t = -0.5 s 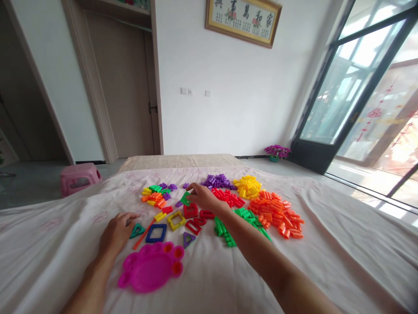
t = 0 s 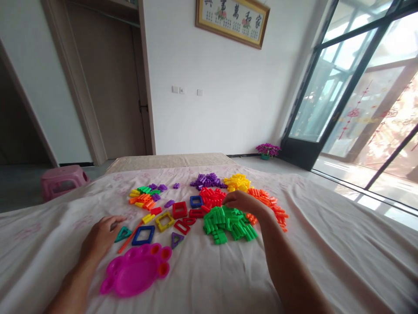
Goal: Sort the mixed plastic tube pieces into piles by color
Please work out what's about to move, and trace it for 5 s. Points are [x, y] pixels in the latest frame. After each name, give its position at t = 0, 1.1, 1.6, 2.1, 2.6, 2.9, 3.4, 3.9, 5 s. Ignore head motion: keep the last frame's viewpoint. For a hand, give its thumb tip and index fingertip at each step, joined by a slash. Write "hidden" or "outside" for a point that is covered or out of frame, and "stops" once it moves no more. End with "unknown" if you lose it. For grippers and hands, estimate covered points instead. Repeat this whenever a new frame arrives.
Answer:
purple tube piece: [169, 203] [170, 191] hidden hidden hidden hidden hidden hidden hidden
left hand: [120, 223]/[124, 220] [119, 222]/[125, 219] [119, 222]/[125, 219] [118, 223]/[125, 220] [119, 222]/[125, 220] [119, 222]/[125, 219] [119, 222]/[125, 219] [118, 232]/[126, 225] [119, 238]/[125, 231]
right hand: [228, 206]/[223, 207] [171, 194]/[173, 193] [207, 173]/[207, 174] [172, 189]/[170, 186] [182, 190]/[178, 188] [198, 180]/[193, 177] [181, 253]/[169, 245] [192, 247]/[180, 246] [187, 249]/[178, 241]

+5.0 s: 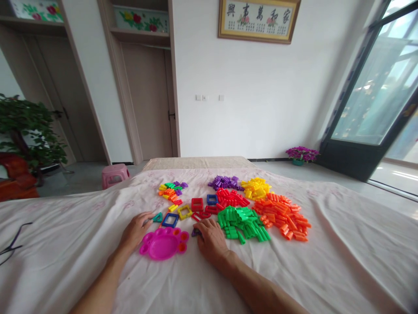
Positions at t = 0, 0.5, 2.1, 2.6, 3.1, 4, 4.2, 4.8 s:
yellow tube piece: [173, 208] [174, 206] [173, 203] [238, 183] hidden hidden hidden hidden
red tube piece: [178, 202] [178, 202] [178, 202] [178, 202] [178, 202] [178, 202] [179, 200] [242, 199]
left hand: [151, 220]/[155, 216] [170, 209]/[168, 209] unknown
right hand: [201, 237]/[194, 229] [202, 238]/[192, 229] [175, 205]/[174, 203] [240, 184]/[238, 183] [259, 184]/[257, 179] [180, 205]/[180, 201] [181, 201]/[182, 198] [241, 195]/[239, 193]

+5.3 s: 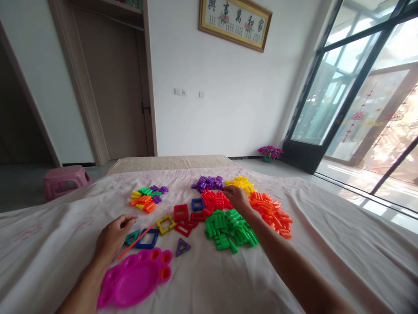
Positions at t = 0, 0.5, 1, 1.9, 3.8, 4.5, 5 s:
orange tube piece: [150, 208] [150, 208] [148, 209] [252, 194] hidden hidden hidden
yellow tube piece: [140, 206] [140, 206] [140, 206] [140, 206] [237, 191] hidden hidden
left hand: [134, 220]/[135, 219] [131, 217]/[133, 215] [131, 216]/[134, 214] [132, 219]/[134, 217] [125, 215]/[126, 213] stops
right hand: [224, 192]/[222, 189] [164, 211]/[160, 206] [151, 211]/[149, 206] [251, 197]/[250, 190] [237, 189]/[235, 191] [183, 200]/[178, 198] [148, 215]/[150, 208]

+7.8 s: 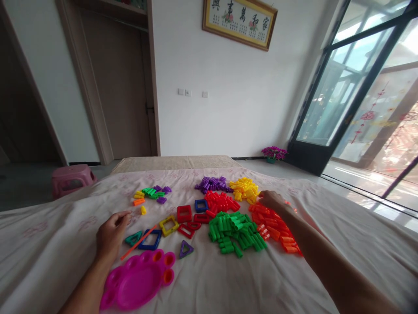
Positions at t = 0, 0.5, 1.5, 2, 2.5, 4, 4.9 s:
small yellow tube piece: [144, 210] [144, 210] [232, 184] hidden hidden hidden hidden
purple tube piece: [167, 189] [167, 189] [167, 189] [167, 189] [167, 189] [167, 189] [162, 198]
purple tube piece: [157, 188] [157, 188] [157, 188] [157, 188] [157, 188] [162, 196] [160, 196]
green tube piece: hidden hidden [159, 195] [159, 195] [159, 195] [157, 206] [147, 209]
green tube pieces: [150, 192] [150, 192] [150, 192] [150, 192] [151, 190] [158, 201] [150, 202]
left hand: [129, 216]/[129, 213] [123, 214]/[124, 211] [126, 215]/[127, 212] [126, 215]/[126, 210] [160, 190]/[153, 185] [154, 197]/[155, 195] [106, 229]/[109, 222]

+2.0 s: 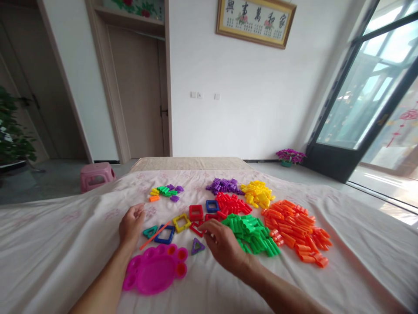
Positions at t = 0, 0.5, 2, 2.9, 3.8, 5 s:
purple tube piece: [179, 188] [179, 188] [179, 188] [176, 197] hidden hidden
purple tube piece: [170, 187] [170, 187] [176, 195] [174, 195] [174, 195] [196, 184]
green tube piece: [172, 194] [172, 194] [171, 204] [162, 206] stops
green tube pieces: [164, 190] [166, 189] [172, 199] [167, 200] stops
left hand: [144, 211]/[144, 206] [174, 189]/[167, 185] [168, 196]/[169, 193] [128, 221]/[129, 215] stops
right hand: [209, 233]/[200, 230] [199, 254]/[185, 256] [197, 264]/[183, 267] [180, 199]/[182, 197] [224, 179]/[224, 174] [200, 186]/[198, 183]

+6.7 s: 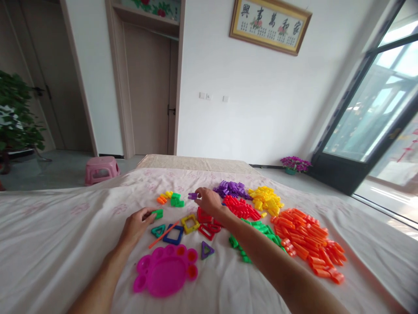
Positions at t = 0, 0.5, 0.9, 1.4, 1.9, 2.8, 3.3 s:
purple tube piece: [193, 196] [201, 194] [207, 193] stops
green tube piece: [158, 214] [160, 214] [160, 215] [223, 215] [245, 226] hidden hidden
right hand: [198, 200]/[196, 194] [205, 196]/[201, 192] [163, 218]/[164, 216] [228, 218]/[224, 214] [249, 221]/[242, 217] [175, 207]/[173, 195] [178, 209]/[181, 198]

